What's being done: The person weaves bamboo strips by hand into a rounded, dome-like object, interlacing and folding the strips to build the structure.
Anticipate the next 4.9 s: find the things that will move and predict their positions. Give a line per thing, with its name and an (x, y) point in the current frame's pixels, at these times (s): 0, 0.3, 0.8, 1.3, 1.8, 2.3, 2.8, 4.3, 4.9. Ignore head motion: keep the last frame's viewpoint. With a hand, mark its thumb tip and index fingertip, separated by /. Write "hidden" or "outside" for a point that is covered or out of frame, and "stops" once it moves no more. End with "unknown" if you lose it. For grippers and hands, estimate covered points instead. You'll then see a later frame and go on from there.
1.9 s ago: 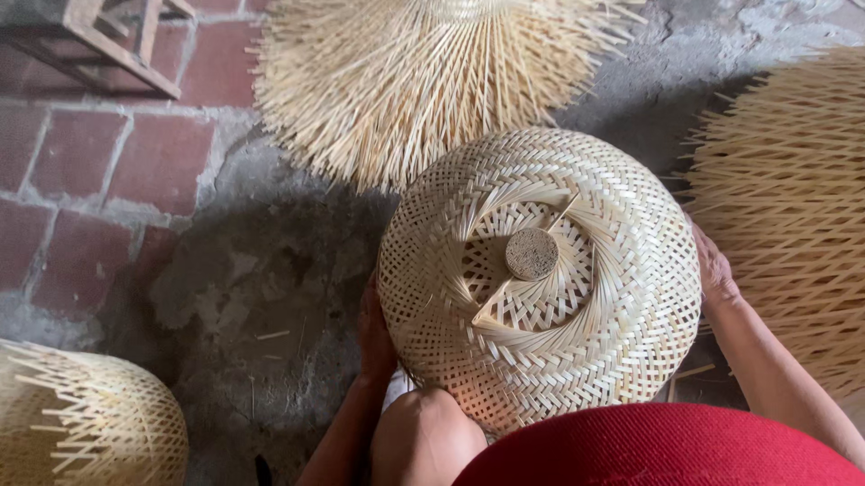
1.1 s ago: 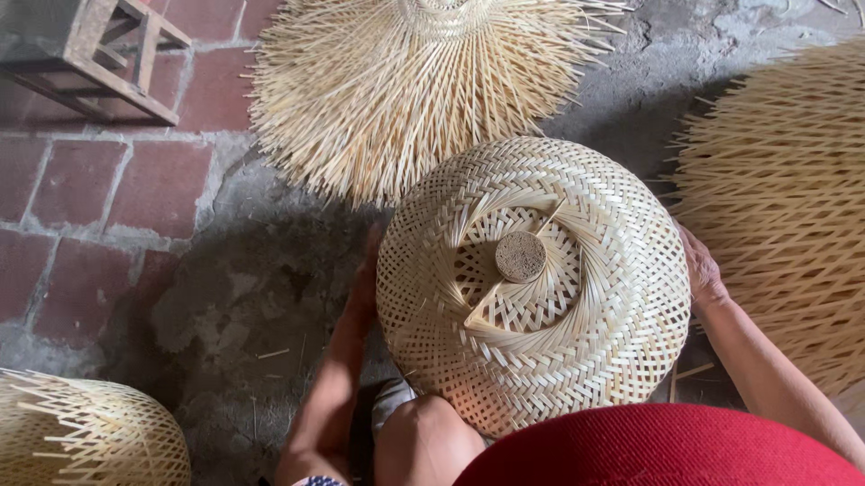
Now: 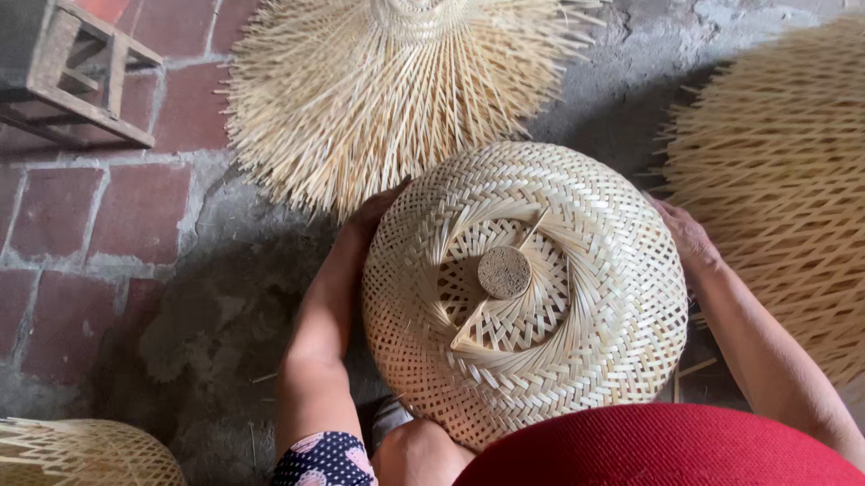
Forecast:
dome-shaped woven bamboo basket on a wooden mold: (524, 294) (525, 290) (518, 300) (512, 307) (515, 307) (519, 309) (513, 297) (542, 256) (539, 260)
left hand: (415, 185)/(421, 181) (427, 161)/(433, 167) (437, 158)/(432, 166) (441, 159)/(443, 164) (439, 149)/(459, 161) (443, 168)/(445, 173) (359, 307)/(381, 297) (368, 272)/(379, 254) (375, 292)/(391, 271)
right hand: (645, 202)/(640, 200) (640, 199)/(632, 188) (634, 198)/(623, 187) (621, 221)/(616, 186) (604, 180)/(589, 173) (603, 175)/(592, 170) (630, 242)/(631, 207) (709, 302)/(685, 281) (681, 291)/(664, 277)

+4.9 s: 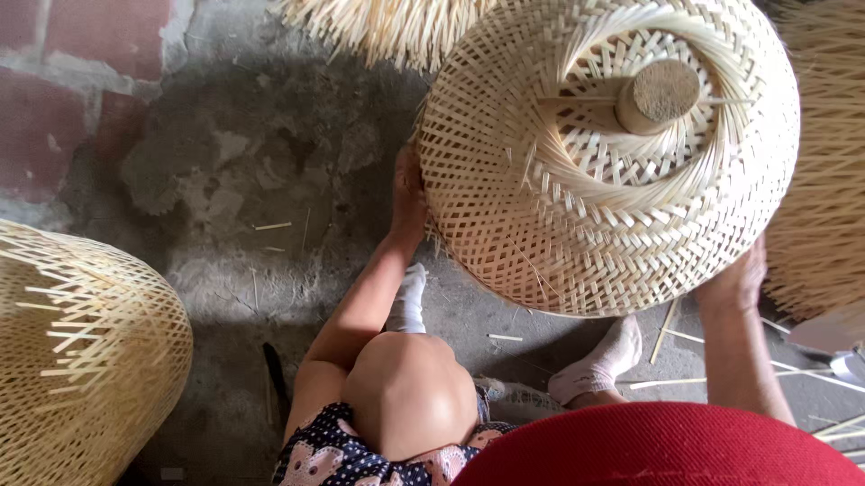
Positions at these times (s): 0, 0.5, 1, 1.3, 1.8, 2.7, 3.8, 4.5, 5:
dome-shaped woven bamboo basket on a wooden mold: (608, 151) (607, 159) (612, 173) (659, 133) (598, 164) (551, 225) (562, 280) (576, 283) (573, 284)
left hand: (411, 154)/(427, 137) (405, 149)/(437, 144) (407, 115)/(436, 105) (336, 87)/(371, 51) (308, 134)/(338, 80) (383, 187)/(376, 152) (570, 233)/(562, 224) (586, 221)/(590, 203) (585, 226)/(591, 204)
right hand: (751, 213)/(730, 197) (765, 182)/(740, 172) (690, 210)/(677, 203) (693, 125)/(668, 131) (637, 170)/(626, 169) (616, 233)/(611, 235) (678, 226)/(680, 230) (608, 241)/(624, 203) (598, 226)/(609, 212)

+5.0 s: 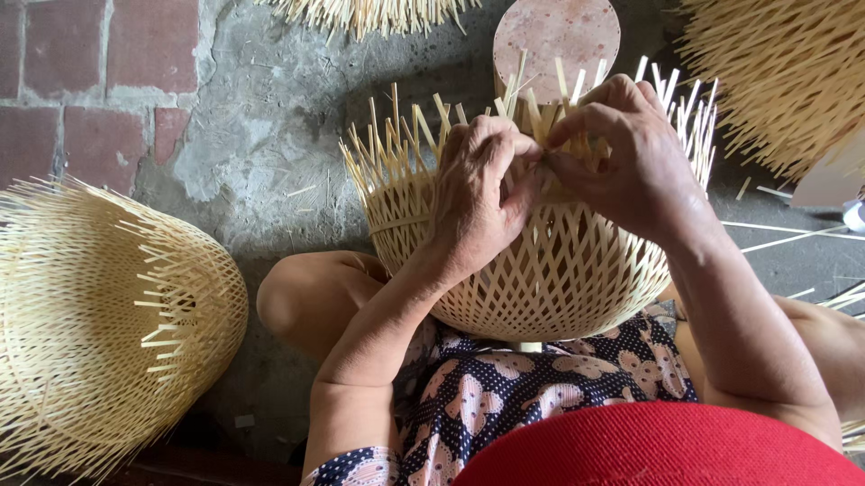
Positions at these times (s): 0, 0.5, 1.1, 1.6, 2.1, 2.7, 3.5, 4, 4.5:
left hand: (531, 171)/(526, 150) (552, 177)/(541, 158) (558, 164)/(542, 151) (561, 170)/(540, 141) (554, 172)/(542, 148) (541, 169)/(535, 148) (540, 161)/(544, 118) (557, 178)/(554, 148) (553, 165)/(556, 119)
right hand: (553, 166)/(563, 149) (604, 117)/(614, 99) (584, 162)/(584, 149) (583, 159)/(597, 136) (582, 166)/(585, 141) (574, 164)/(581, 158) (589, 166)/(590, 156) (564, 168)/(567, 131) (669, 159)/(666, 160)

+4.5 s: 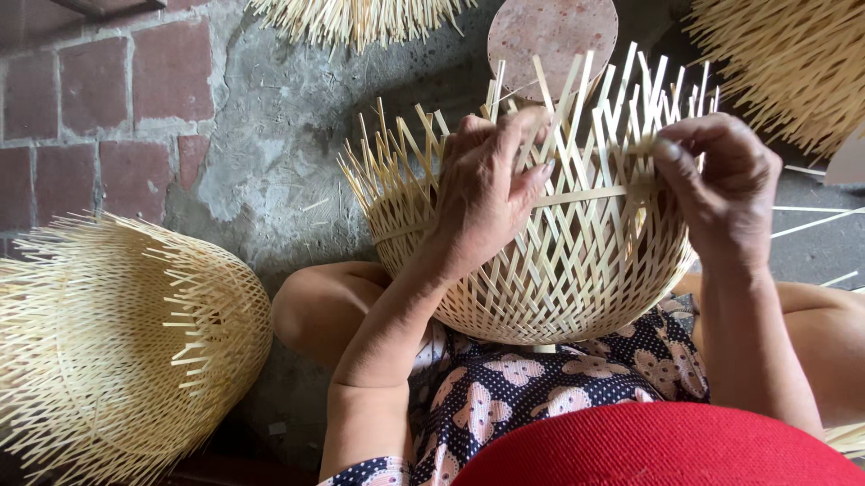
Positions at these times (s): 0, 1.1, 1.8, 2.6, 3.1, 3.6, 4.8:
dome-shaped woven bamboo basket on a wooden mold: (532, 227) (541, 230) (541, 233) (539, 230) (554, 238) (552, 235) (543, 230)
left hand: (547, 164)/(541, 119) (569, 160)/(563, 122) (562, 152)/(561, 137) (572, 158)/(567, 113) (580, 161)/(583, 133) (594, 176)/(589, 144) (597, 176)/(586, 136)
right hand: (671, 147)/(666, 149) (601, 183)/(617, 174) (580, 174)/(579, 148) (614, 150)/(605, 141) (647, 150)/(642, 147) (637, 158)/(638, 133) (655, 129)/(643, 132)

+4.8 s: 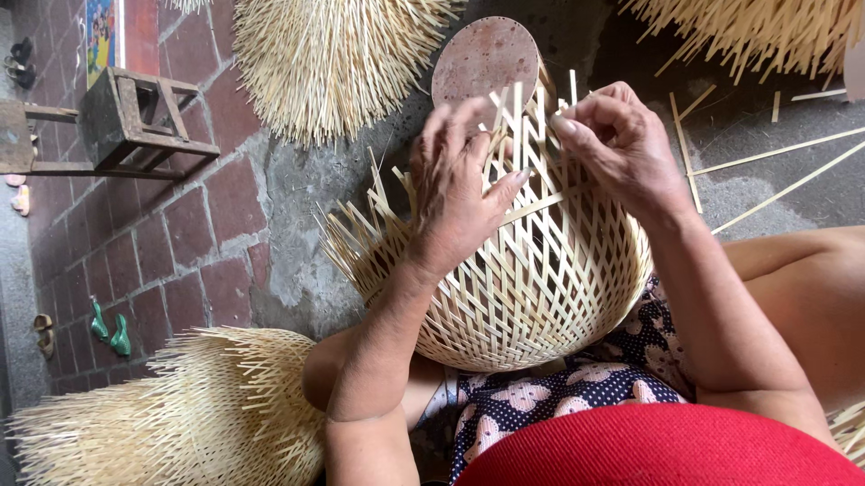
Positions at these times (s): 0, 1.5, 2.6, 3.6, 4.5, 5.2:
left hand: (529, 186)/(506, 155) (543, 172)/(533, 157) (552, 185)/(544, 168) (538, 179)/(523, 161) (472, 175)/(426, 122) (436, 237)/(426, 232)
right hand: (560, 128)/(559, 131) (559, 155)/(557, 145) (541, 166)/(539, 105) (578, 156)/(577, 161) (605, 124)/(599, 115) (587, 246)/(584, 231)

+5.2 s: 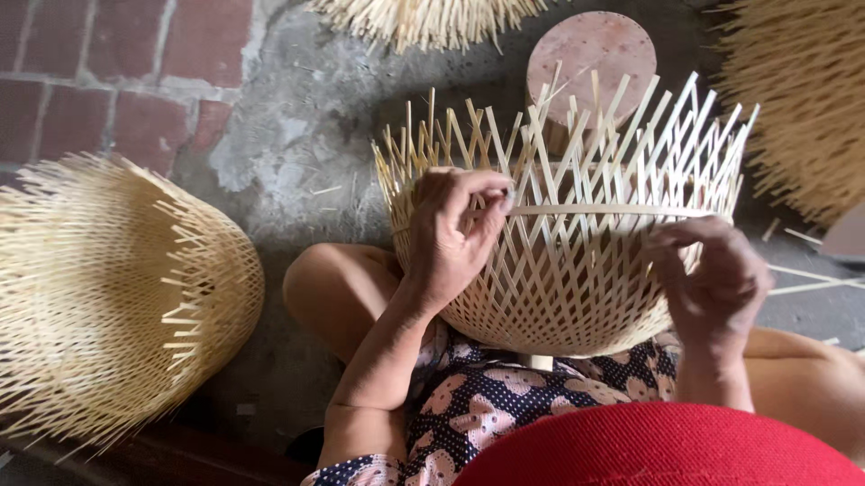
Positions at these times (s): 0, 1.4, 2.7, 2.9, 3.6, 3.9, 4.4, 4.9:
dome-shaped woven bamboo basket on a wooden mold: (557, 232) (524, 220) (497, 221) (514, 218) (538, 212) (531, 217) (527, 213) (525, 210)
left hand: (511, 196)/(502, 187) (441, 181)/(434, 170) (483, 257)/(466, 233) (496, 179)/(485, 168) (531, 141)/(514, 125) (542, 139)/(527, 134) (518, 170)/(505, 163) (514, 126)/(500, 102)
right hand: (656, 250)/(673, 234) (647, 235)/(649, 235) (565, 156)/(578, 168) (564, 123)/(573, 125) (560, 135)/(578, 120) (557, 129)/(562, 118) (532, 147)/(538, 115) (546, 155)/(551, 145)

